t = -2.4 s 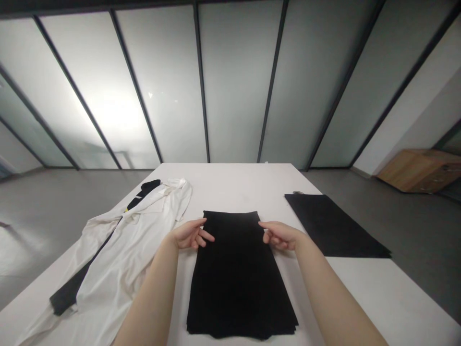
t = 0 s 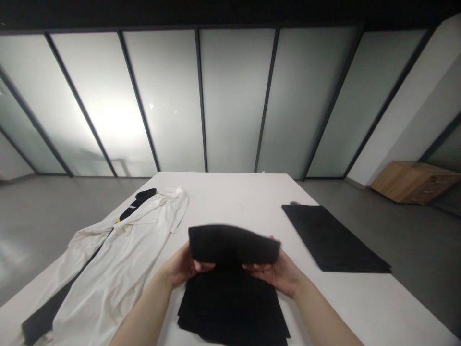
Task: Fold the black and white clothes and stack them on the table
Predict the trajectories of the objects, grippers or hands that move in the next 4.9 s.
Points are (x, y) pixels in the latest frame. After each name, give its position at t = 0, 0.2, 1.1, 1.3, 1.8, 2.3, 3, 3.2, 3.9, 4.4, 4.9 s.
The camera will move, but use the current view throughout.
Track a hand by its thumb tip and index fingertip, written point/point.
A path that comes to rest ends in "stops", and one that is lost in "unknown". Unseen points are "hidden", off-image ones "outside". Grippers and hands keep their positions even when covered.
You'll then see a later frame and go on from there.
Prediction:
black folded garment: (233, 279) (233, 290) (230, 275) (229, 274) (229, 274) (231, 287) (232, 291) (235, 309) (232, 296) (234, 311) (239, 315)
left hand: (197, 239)/(201, 250) (200, 243)/(201, 259) (197, 233)/(203, 235) (197, 236)/(198, 239) (203, 238)/(198, 243) (210, 246)/(212, 252) (208, 255)/(208, 246) (205, 258)/(205, 249) (206, 247)/(210, 240) (197, 261)/(192, 259) (194, 267)/(179, 270)
right hand: (266, 238)/(261, 253) (264, 239)/(265, 259) (258, 239)/(254, 239) (261, 239)/(260, 236) (253, 249)/(253, 252) (254, 252)/(249, 253) (258, 252)/(252, 244) (262, 251)/(252, 245) (256, 245)/(247, 240) (264, 272)/(260, 261) (265, 276)/(267, 268)

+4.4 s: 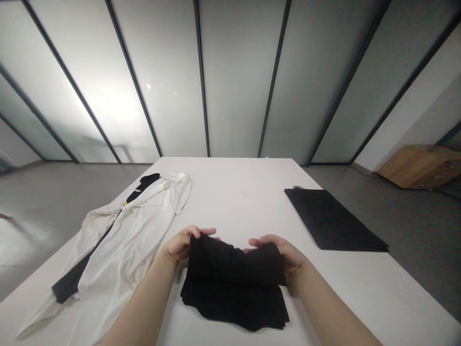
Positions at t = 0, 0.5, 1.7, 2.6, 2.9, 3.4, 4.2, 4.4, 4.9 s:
black folded garment: (236, 281) (240, 284) (233, 257) (235, 244) (235, 235) (235, 225) (242, 219) (240, 223) (245, 223)
left hand: (201, 239)/(196, 237) (198, 244)/(184, 247) (204, 226)/(204, 222) (215, 233)/(216, 227) (215, 231)/(216, 222) (215, 233)/(207, 215) (224, 235)/(223, 229) (228, 245)/(228, 239) (237, 260)/(242, 249)
right hand: (264, 250)/(261, 239) (265, 253)/(267, 246) (262, 225)/(256, 221) (256, 237)/(251, 232) (257, 232)/(251, 230) (259, 232)/(254, 223) (273, 226)/(263, 218) (253, 230)/(247, 226) (259, 226)/(250, 225)

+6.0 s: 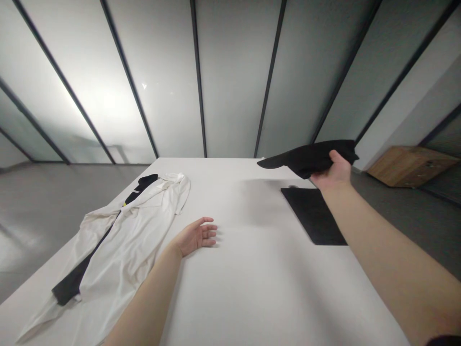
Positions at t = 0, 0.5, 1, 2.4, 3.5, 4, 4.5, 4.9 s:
black folded garment: (308, 159) (321, 217) stops
white T-shirt: (133, 243) (133, 243) (133, 243) (133, 243) (205, 254) (210, 256) (204, 250) (211, 252)
left hand: (208, 219)/(211, 222) (211, 221)/(213, 222) (211, 221)/(213, 223) (181, 221)/(176, 211) (220, 234)/(224, 227) unknown
right hand: (327, 152)/(321, 147) (344, 234)/(344, 228) (345, 224)/(364, 213) (254, 233)/(248, 229) (253, 234)/(244, 228) (260, 224)/(259, 226) (264, 224)/(260, 224) (249, 246)/(246, 246)

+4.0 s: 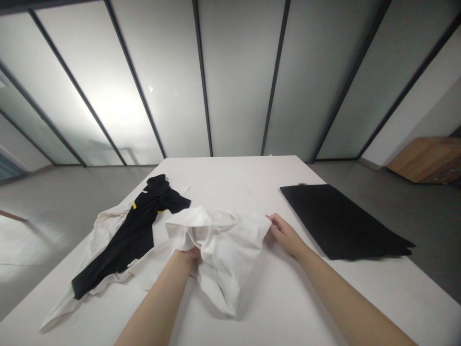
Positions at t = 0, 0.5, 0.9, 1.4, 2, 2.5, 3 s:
white T-shirt: (216, 256) (211, 249) (217, 252) (218, 266) (217, 274) (223, 259) (226, 260)
right hand: (267, 224)/(267, 226) (271, 224)/(268, 224) (255, 247)/(253, 246) (268, 292)/(236, 243) (253, 307)/(240, 278) (279, 224)/(273, 211) (302, 210)/(299, 212)

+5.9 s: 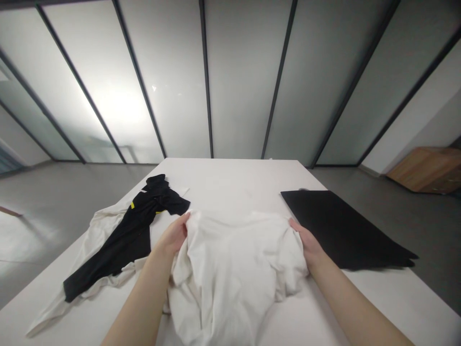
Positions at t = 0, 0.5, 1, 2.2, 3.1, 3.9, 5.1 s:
white T-shirt: (234, 274) (233, 272) (234, 268) (218, 230) (208, 229) (209, 228) (213, 226)
left hand: (189, 217)/(194, 217) (188, 212)/(193, 212) (191, 213)/(192, 213) (199, 233)/(198, 224) (187, 229)/(182, 218) (190, 231)/(185, 220) (191, 226)/(191, 219)
right hand: (284, 224)/(274, 228) (282, 221)/(271, 226) (283, 220)/(272, 222) (255, 236)/(255, 225) (252, 199)/(251, 200) (256, 184)/(261, 180) (281, 174)/(285, 173)

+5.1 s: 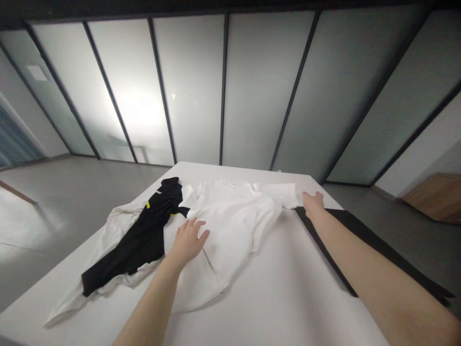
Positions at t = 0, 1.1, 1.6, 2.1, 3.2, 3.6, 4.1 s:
white T-shirt: (223, 234) (233, 247) (244, 215) (248, 212) (249, 244) stops
left hand: (205, 231)/(204, 224) (214, 259)/(218, 255) (208, 226)/(202, 217) (189, 218)/(188, 217) (212, 234)/(213, 233) (219, 266)/(219, 269) (243, 221)/(237, 215)
right hand: (297, 188)/(301, 187) (264, 260)/(258, 254) (289, 235)/(287, 233) (312, 234)/(315, 230) (288, 246)/(283, 238) (275, 272)/(264, 262) (258, 224)/(254, 216)

